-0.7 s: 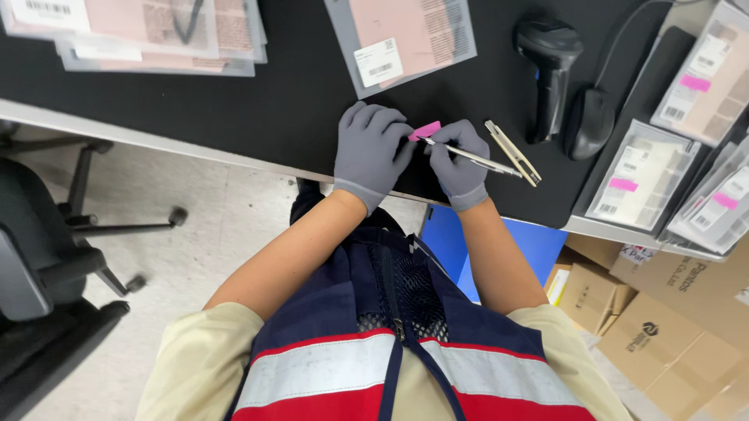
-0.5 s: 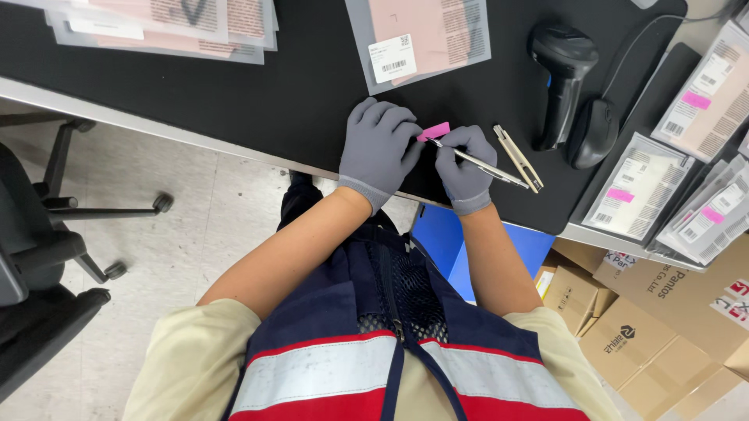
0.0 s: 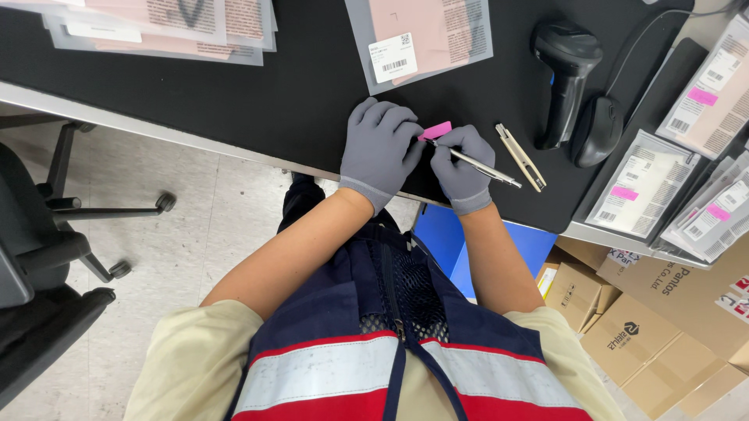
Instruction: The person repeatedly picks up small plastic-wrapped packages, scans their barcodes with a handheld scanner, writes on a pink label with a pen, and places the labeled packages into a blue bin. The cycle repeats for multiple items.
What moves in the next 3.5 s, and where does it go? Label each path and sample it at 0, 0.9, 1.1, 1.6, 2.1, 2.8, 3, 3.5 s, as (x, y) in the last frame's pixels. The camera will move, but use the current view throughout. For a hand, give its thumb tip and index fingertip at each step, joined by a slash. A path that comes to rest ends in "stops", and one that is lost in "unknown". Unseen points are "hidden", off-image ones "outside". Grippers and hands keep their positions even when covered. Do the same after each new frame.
silver pen: (476, 164) (482, 163) (484, 162) (488, 160) (500, 158) (449, 165) (445, 176) (452, 51)
pink sticky label: (437, 131) (437, 131) (437, 131) (437, 131) (437, 131) (437, 129) (440, 135) (421, 60)
right hand: (442, 143)/(445, 143) (450, 140)/(452, 140) (453, 138)/(455, 140) (458, 138)/(459, 139) (470, 138)/(470, 138) (437, 147)/(449, 133) (435, 155)/(440, 151) (431, 69)/(435, 73)

